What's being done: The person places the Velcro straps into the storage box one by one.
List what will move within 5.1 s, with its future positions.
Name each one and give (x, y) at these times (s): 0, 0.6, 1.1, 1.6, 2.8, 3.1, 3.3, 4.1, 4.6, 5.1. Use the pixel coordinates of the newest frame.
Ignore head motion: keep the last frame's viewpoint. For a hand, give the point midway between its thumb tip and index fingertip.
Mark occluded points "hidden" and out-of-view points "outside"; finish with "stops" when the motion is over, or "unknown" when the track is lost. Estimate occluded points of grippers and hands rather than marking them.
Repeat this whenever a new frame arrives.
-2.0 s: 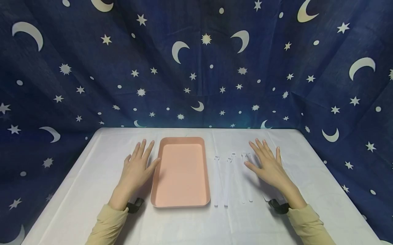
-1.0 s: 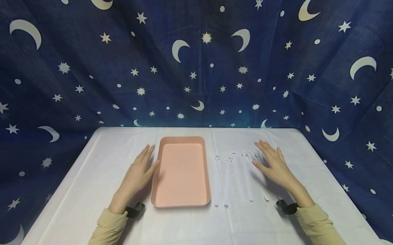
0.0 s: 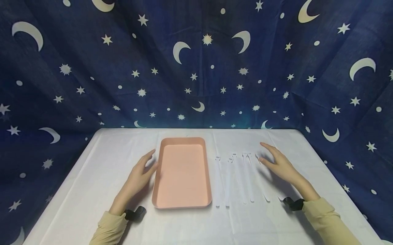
left hand: (156, 157) (157, 160) (158, 162) stops
right hand: (262, 151) (265, 150) (264, 150) (263, 150) (262, 153) (263, 153) (264, 154) (267, 153) (272, 155) (275, 156)

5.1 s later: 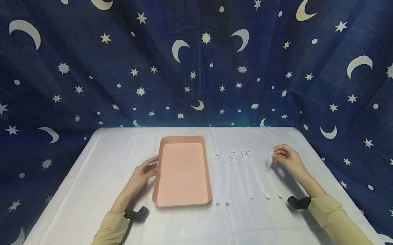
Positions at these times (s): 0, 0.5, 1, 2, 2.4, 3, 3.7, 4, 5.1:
white Velcro strap: (269, 173) (272, 173) (277, 174) (281, 174) (284, 172) (262, 169) (236, 167) (224, 165) (190, 162)
right hand: (274, 153) (280, 152) (284, 151) (290, 152) (291, 144) (269, 140) (242, 136) (231, 133) (195, 133)

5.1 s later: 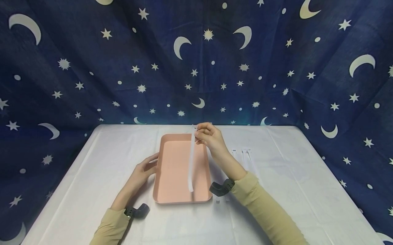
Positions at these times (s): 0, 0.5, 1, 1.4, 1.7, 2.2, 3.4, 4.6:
white Velcro strap: (191, 160) (181, 162) (172, 164) (169, 168) (167, 169) stops
right hand: (196, 131) (186, 136) (177, 141) (175, 145) (172, 146) (170, 148) (171, 150) (179, 150)

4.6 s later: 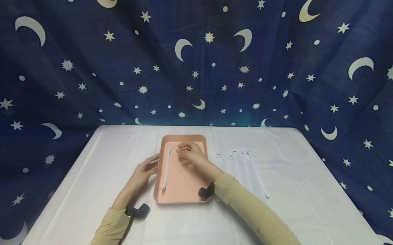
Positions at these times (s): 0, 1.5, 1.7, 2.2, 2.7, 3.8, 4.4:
right hand: (179, 151) (204, 158) (211, 159) (226, 161) (240, 161) (256, 154) (256, 148)

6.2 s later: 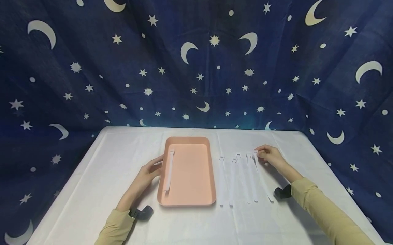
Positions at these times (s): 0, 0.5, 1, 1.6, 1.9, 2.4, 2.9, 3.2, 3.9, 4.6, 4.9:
white Velcro strap: (262, 177) (262, 177) (264, 177) (267, 177) (269, 176) (273, 175) (273, 173) (267, 173) (246, 172) (219, 167) (208, 165)
right hand: (259, 152) (262, 151) (266, 150) (273, 151) (276, 151) (280, 148) (281, 142) (276, 142) (253, 139) (226, 135) (215, 134)

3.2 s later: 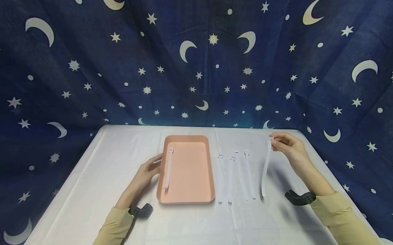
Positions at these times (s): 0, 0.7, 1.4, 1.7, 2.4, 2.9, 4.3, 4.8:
white Velcro strap: (265, 168) (244, 167) (219, 164) (208, 163) (193, 161) (183, 164) (176, 170) (177, 171)
right hand: (274, 140) (252, 137) (225, 133) (214, 132) (197, 134) (188, 137) (180, 147) (180, 150)

